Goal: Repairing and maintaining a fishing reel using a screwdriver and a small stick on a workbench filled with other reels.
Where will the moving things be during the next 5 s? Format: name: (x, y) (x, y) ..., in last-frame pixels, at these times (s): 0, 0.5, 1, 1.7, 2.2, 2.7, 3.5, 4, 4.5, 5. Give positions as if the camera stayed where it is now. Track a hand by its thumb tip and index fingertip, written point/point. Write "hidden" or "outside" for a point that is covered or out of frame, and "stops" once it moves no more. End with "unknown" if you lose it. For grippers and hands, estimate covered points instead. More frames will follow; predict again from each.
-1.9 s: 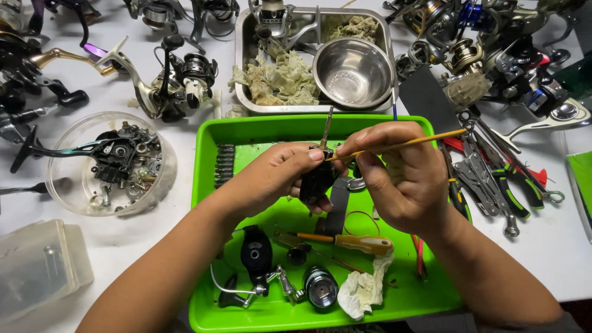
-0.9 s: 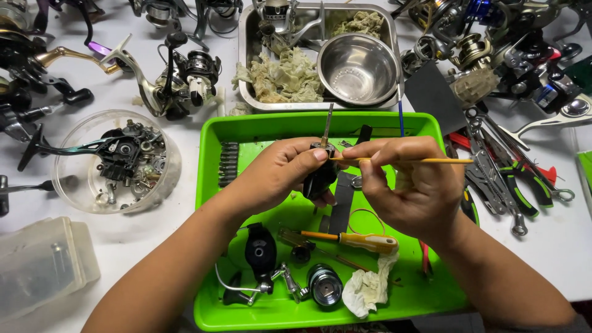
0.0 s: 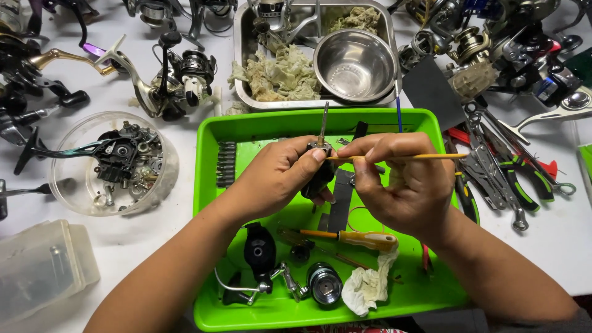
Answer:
black fishing reel body with metal shaft: (318, 172) (318, 172) (318, 172) (320, 171) (318, 170) (319, 160) (319, 142) stops
thin wooden stick: (396, 158) (389, 177) (398, 165) (402, 167) (416, 166) (397, 180) (349, 208) (350, 210) (340, 210) (333, 212)
left hand: (324, 152)/(332, 169) (323, 150)/(335, 165) (325, 152)/(337, 164) (326, 154)/(332, 168) (321, 148)/(336, 161) (314, 138)/(339, 143) (311, 139)/(334, 126) stops
right hand: (357, 161)/(377, 156) (353, 173)/(369, 172) (358, 167)/(378, 163) (361, 168)/(382, 163) (371, 164)/(395, 160) (362, 173)/(369, 171) (342, 201)/(326, 190) (331, 197)/(328, 193) (330, 196)/(320, 197) (319, 202)/(312, 202)

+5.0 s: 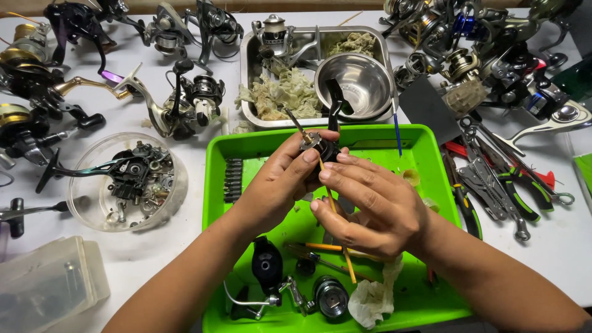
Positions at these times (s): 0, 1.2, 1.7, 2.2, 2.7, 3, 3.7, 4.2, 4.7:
black fishing reel body with metal shaft: (323, 153) (325, 153) (326, 155) (328, 157) (328, 160) (328, 162) (328, 164) (324, 170) (320, 183)
thin wooden stick: (337, 220) (335, 217) (333, 214) (335, 216) (340, 221) (350, 223) (358, 224) (371, 223) (382, 215)
left hand: (315, 155)/(333, 140) (313, 155)/(335, 140) (312, 154)/(335, 142) (316, 157)/(338, 145) (318, 161)/(338, 147) (320, 163)/(339, 148) (322, 164)/(340, 149) (325, 169)/(340, 158) (323, 170)/(338, 171)
right hand: (324, 211)/(317, 211) (329, 215)/(313, 210) (329, 216)/(311, 208) (329, 213)/(314, 209) (333, 215)/(318, 211) (341, 216)/(327, 209) (341, 209)/(333, 208) (349, 213)/(343, 202) (356, 203)/(351, 196)

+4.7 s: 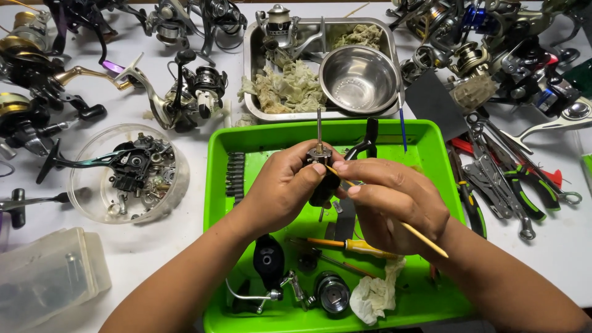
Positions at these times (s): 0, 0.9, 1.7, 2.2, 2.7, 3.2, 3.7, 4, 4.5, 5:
thin wooden stick: (387, 211) (384, 205) (399, 189) (403, 188) (399, 190) (399, 188) (406, 176) (401, 165) (395, 156) (399, 155)
left hand: (327, 164)/(341, 166) (323, 164)/(336, 175) (323, 161)/(336, 171) (321, 158)/(338, 168) (319, 164)/(338, 166) (318, 163)/(339, 166) (314, 155)/(339, 161) (318, 151)/(337, 166) (318, 148)/(337, 167) (329, 166)/(342, 156)
right hand: (359, 199)/(355, 192) (360, 199)/(352, 190) (368, 184)/(371, 183) (371, 186)/(373, 185) (368, 190)/(370, 187) (369, 186)/(370, 185) (372, 176)/(375, 173) (372, 168)/(378, 166) (371, 160)/(378, 156) (372, 158)/(381, 155)

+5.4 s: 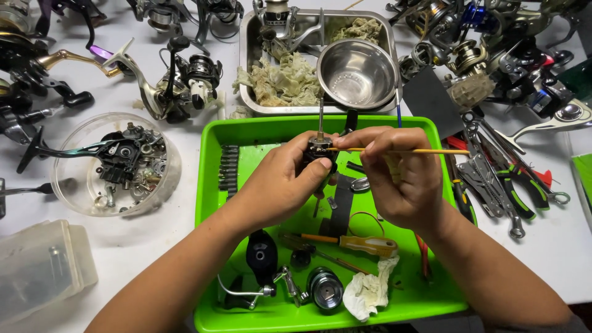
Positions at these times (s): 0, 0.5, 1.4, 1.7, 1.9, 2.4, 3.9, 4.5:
black fishing reel body with metal shaft: (320, 158) (323, 150) (322, 151) (321, 143) (316, 135) (319, 128) (316, 133) (319, 136)
thin wooden stick: (400, 151) (409, 149) (401, 155) (481, 123) (415, 128) (321, 267) stops
left hand: (330, 161)/(337, 146) (336, 161)/(344, 136) (334, 161)/(341, 134) (331, 161)/(338, 122) (323, 156)/(331, 112) (314, 144)/(321, 113) (319, 151)/(324, 114) (324, 157)/(324, 117)
right hand: (369, 155)/(375, 152) (377, 152)/(385, 149) (371, 157)/(378, 155) (431, 117)/(451, 113) (399, 151)/(384, 120) (326, 179)/(343, 159) (331, 152)/(331, 152) (329, 151)/(337, 150)

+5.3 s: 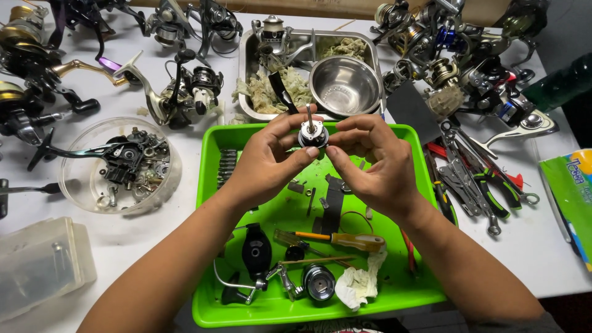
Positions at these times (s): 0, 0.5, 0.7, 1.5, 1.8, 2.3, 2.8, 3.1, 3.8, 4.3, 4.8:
black fishing reel body with metal shaft: (312, 135) (310, 143) (307, 147) (309, 153) (310, 153) (297, 132) (289, 123) (287, 128) (294, 151) (297, 163) (298, 163)
left hand: (316, 152)/(318, 119) (318, 164)/(319, 130) (316, 164)/(317, 134) (314, 170)/(311, 140) (315, 170)/(313, 139) (302, 142)/(302, 121) (282, 126)/(289, 108) (275, 125)/(291, 104) (284, 145)/(310, 115) (287, 156)/(317, 119) (290, 154)/(316, 121)
right hand: (334, 149)/(339, 128) (340, 141)/(345, 116) (335, 147)/(335, 132) (327, 152)/(334, 150) (326, 154)/(334, 151) (372, 120)/(379, 98) (343, 140)/(344, 121) (369, 156)/(369, 133) (407, 153)/(411, 143) (311, 153)/(313, 144) (312, 148)/(314, 146)

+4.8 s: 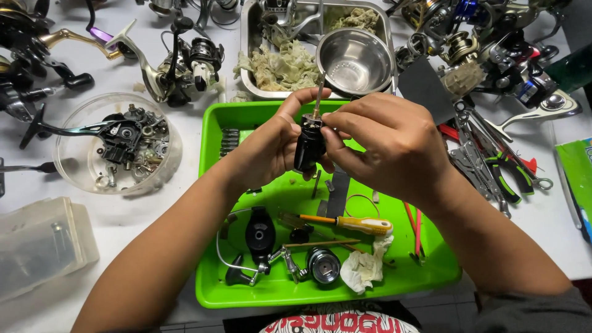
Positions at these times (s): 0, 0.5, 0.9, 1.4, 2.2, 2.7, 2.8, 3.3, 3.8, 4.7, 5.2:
black fishing reel body with metal shaft: (309, 143) (310, 143) (311, 145) (311, 146) (312, 146) (317, 139) (316, 138) (310, 128) (254, 81) (271, 94) (282, 97)
left hand: (300, 134)/(327, 98) (302, 133)/(326, 95) (306, 132)/(329, 99) (312, 124)/(330, 100) (302, 138)/(330, 99) (300, 144)/(326, 90) (301, 145)/(325, 89) (295, 136)/(314, 81) (244, 95)/(231, 41) (266, 111)/(256, 48) (281, 119)/(264, 55)
right hand: (325, 127)/(328, 125) (324, 125)/(327, 121) (325, 124)/(329, 124) (323, 128)/(329, 125) (327, 126)/(331, 126) (340, 121)/(341, 116) (347, 117)/(344, 111) (395, 82)/(408, 44) (311, 64)/(302, 61) (255, 65)/(253, 69) (262, 58)/(252, 51)

